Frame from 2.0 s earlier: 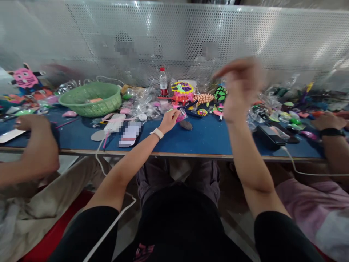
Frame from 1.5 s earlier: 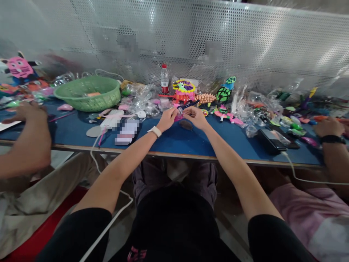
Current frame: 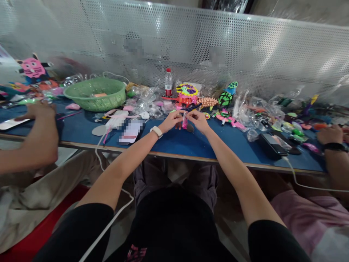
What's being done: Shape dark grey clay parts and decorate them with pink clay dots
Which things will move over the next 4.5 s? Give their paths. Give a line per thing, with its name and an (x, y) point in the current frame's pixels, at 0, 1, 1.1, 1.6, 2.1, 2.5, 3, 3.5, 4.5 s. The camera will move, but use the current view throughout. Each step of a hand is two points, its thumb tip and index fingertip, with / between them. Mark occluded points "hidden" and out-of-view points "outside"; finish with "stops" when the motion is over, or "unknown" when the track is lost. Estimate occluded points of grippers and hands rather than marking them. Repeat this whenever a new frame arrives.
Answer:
small plastic bag of pink clay: (185, 122) (182, 120) (182, 121) (184, 120) (184, 119) (186, 118) (182, 115) (178, 112) (174, 109)
left hand: (186, 118)/(186, 116) (186, 116)/(180, 119) (185, 116)/(179, 118) (183, 116)/(179, 118) (184, 115)/(178, 118) (187, 116)/(180, 119) (183, 114)/(178, 116) (179, 115)/(173, 114) (171, 107)/(168, 110)
right hand: (183, 116)/(187, 118) (184, 116)/(187, 118) (182, 119)/(187, 118) (176, 124)/(186, 119) (179, 120)/(186, 118) (183, 118)/(189, 118) (182, 112)/(184, 116) (174, 111)/(180, 115) (173, 113)/(174, 112)

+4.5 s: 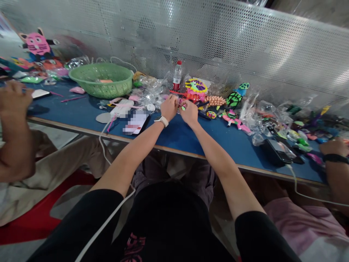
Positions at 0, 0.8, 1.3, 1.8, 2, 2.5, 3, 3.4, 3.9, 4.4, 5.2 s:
small plastic bag of pink clay: (181, 104) (182, 102) (186, 104) (190, 105) (191, 106) (190, 106) (194, 109) (195, 110) (192, 107) (191, 108) (189, 105)
left hand: (177, 102)/(174, 105) (180, 102)/(177, 103) (183, 103)/(183, 105) (188, 108)/(187, 110) (189, 109)/(188, 110) (187, 109)/(188, 110) (191, 114)/(192, 117) (192, 115)/(194, 117) (190, 109)/(188, 111) (189, 105)/(189, 102) (184, 98)/(182, 101)
right hand: (179, 108)/(179, 107) (181, 103)/(182, 104) (186, 102)/(187, 106) (191, 104)/(191, 107) (192, 104)/(193, 109) (190, 105)/(193, 111) (194, 112)/(196, 113) (194, 112)/(196, 112) (187, 104)/(192, 109) (183, 102)/(188, 102) (187, 101)/(190, 104)

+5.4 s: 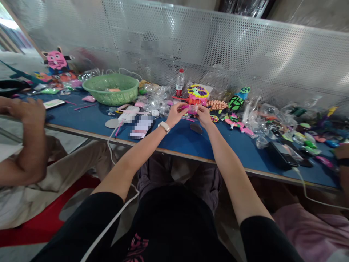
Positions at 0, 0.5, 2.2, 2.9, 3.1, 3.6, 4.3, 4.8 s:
right hand: (190, 106)/(192, 109) (190, 105)/(194, 109) (196, 97)/(195, 108) (185, 106)/(187, 113) (187, 105)/(187, 110) (186, 106)/(185, 109) (186, 104)/(184, 108) (186, 106)/(186, 111)

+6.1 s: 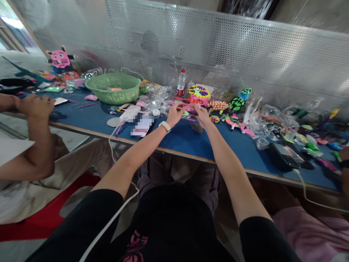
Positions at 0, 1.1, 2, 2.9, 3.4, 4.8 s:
right hand: (192, 101)/(190, 107) (195, 103)/(195, 110) (198, 101)/(196, 105) (199, 98)/(192, 103) (186, 104)/(183, 105) (194, 100)/(189, 103)

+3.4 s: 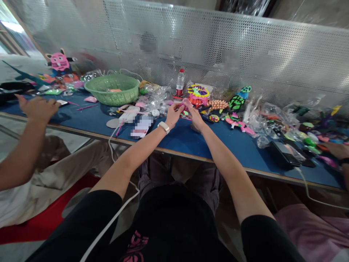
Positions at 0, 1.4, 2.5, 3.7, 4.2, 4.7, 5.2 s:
pinch of pink clay: (178, 108) (180, 108) (183, 115) hidden (184, 114) (181, 112) hidden
left hand: (187, 104)/(183, 106) (188, 105)/(182, 107) (188, 107)/(183, 112) (189, 106)/(184, 113) (190, 114)/(186, 117) (186, 112)/(183, 115) (185, 114)/(183, 116)
right hand: (185, 103)/(182, 105) (193, 100)/(188, 103) (184, 108)/(184, 108) (187, 107)/(191, 112) (187, 107)/(193, 115) (186, 109)/(187, 111) (185, 111)/(186, 114)

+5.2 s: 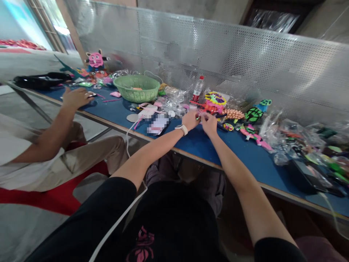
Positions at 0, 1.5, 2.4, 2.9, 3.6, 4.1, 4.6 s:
left hand: (199, 118)/(198, 120) (200, 114)/(200, 115) (198, 119)/(200, 120) (196, 119)/(198, 120) (199, 113)/(196, 118) (202, 110)/(199, 114) (203, 110)/(198, 115)
right hand: (200, 115)/(200, 118) (205, 116)/(202, 116) (203, 117)/(200, 118) (201, 118)/(197, 117) (201, 116)/(199, 118) (203, 108)/(204, 112) (204, 113)/(202, 114)

